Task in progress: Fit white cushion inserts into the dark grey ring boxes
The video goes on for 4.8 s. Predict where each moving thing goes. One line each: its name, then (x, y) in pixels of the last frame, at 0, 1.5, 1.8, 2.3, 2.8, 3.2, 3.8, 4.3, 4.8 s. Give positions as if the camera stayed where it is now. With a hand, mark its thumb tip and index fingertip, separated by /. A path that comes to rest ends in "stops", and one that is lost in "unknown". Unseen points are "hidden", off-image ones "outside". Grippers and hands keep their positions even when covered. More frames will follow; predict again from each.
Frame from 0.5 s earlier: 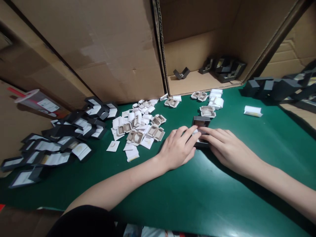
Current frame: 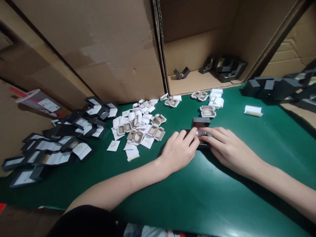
dark grey hinged ring box: (201, 130) (202, 131) (202, 131) (202, 131) (210, 124) (210, 124) (206, 125) stops
white folded cushion insert: (159, 120) (159, 120) (159, 120) (159, 120) (159, 120) (162, 120) (169, 118) (202, 139) (206, 144)
left hand: (193, 147)/(195, 137) (193, 148)/(195, 137) (193, 147)/(195, 137) (193, 147)/(196, 137) (194, 149)/(203, 132) (174, 125)/(174, 110) (174, 120)/(174, 106) (201, 135)/(199, 127) (205, 138)/(203, 142)
right hand: (211, 143)/(200, 139) (212, 145)/(201, 139) (213, 145)/(202, 139) (212, 145)/(203, 139) (217, 138)/(210, 131) (216, 139)/(210, 129) (213, 143)/(206, 136) (212, 150)/(213, 135) (211, 153)/(212, 142)

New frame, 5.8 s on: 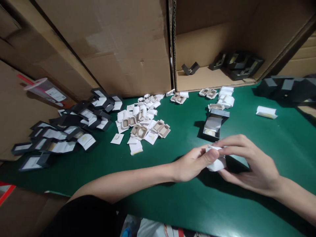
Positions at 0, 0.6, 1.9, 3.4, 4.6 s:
white folded cushion insert: (216, 159) (210, 160) (224, 132) (222, 137) (212, 137)
left hand: (217, 149)/(229, 162) (205, 146)/(214, 160) (201, 150)/(211, 144) (201, 150)/(214, 143) (209, 146)/(204, 118)
right hand: (218, 162)/(219, 154) (213, 165)/(210, 149) (225, 138)/(223, 125) (221, 143)/(218, 130) (212, 144)/(206, 132)

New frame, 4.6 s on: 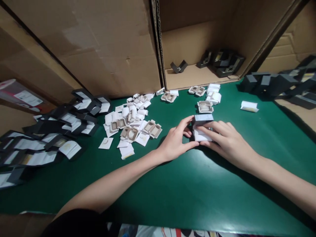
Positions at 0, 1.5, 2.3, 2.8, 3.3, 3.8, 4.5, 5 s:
white folded cushion insert: (202, 134) (200, 134) (201, 134) (201, 134) (197, 134) (196, 133) (196, 132) (199, 134)
left hand: (200, 144)/(194, 116) (198, 137)/(195, 132) (197, 136)/(201, 131) (196, 139)/(196, 136) (196, 135)/(196, 131) (198, 136)/(197, 131) (196, 134)/(192, 134) (199, 138)/(195, 134)
right hand: (202, 141)/(197, 130) (210, 133)/(206, 130) (209, 131)/(208, 132) (210, 132)/(208, 132) (208, 133)/(207, 133) (206, 132)/(206, 132) (204, 132)/(206, 133) (207, 133)/(208, 134)

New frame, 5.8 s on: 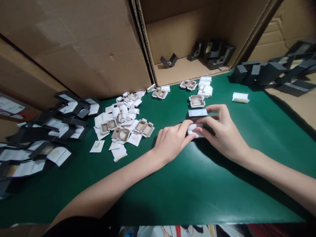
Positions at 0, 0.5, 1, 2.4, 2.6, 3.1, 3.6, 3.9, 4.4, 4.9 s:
white folded cushion insert: (195, 130) (195, 131) (197, 132) (197, 133) (198, 132) (197, 133) (199, 136) (199, 136) (200, 131) hidden
left hand: (194, 136)/(190, 126) (195, 136)/(189, 126) (194, 136)/(189, 125) (195, 139)/(192, 127) (195, 139)/(192, 126) (192, 138)/(192, 127) (194, 139)/(197, 131) (193, 140)/(196, 132) (190, 140)/(201, 133) (189, 143)/(202, 134)
right hand: (199, 127)/(198, 124) (199, 127)/(198, 124) (202, 126)/(200, 126) (202, 127)/(200, 127) (206, 124)/(202, 124) (202, 130)/(203, 130) (202, 130)/(204, 132) (203, 132)/(201, 131) (234, 104)/(231, 98) (226, 107)/(225, 104)

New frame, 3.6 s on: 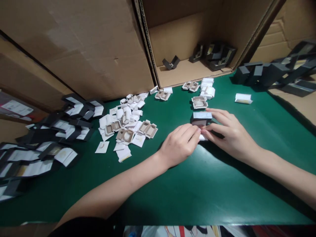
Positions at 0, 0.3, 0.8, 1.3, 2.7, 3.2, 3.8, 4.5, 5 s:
dark grey hinged ring box: (201, 124) (201, 124) (203, 124) (201, 123) (190, 125) (195, 120) (195, 121) (181, 122) (180, 122)
white folded cushion insert: (202, 137) (202, 137) (203, 132) hidden (194, 129) hidden hidden hidden hidden
left hand: (197, 140)/(200, 132) (197, 141)/(200, 132) (194, 141)/(204, 133) (193, 143)/(205, 135) (193, 146)/(199, 132) (195, 145)/(199, 127) (193, 146)/(198, 135) (181, 132)/(186, 121) (179, 129)/(185, 118)
right hand: (205, 130)/(207, 133) (206, 132)/(204, 132) (237, 105)/(234, 99) (229, 108)/(227, 105) unknown

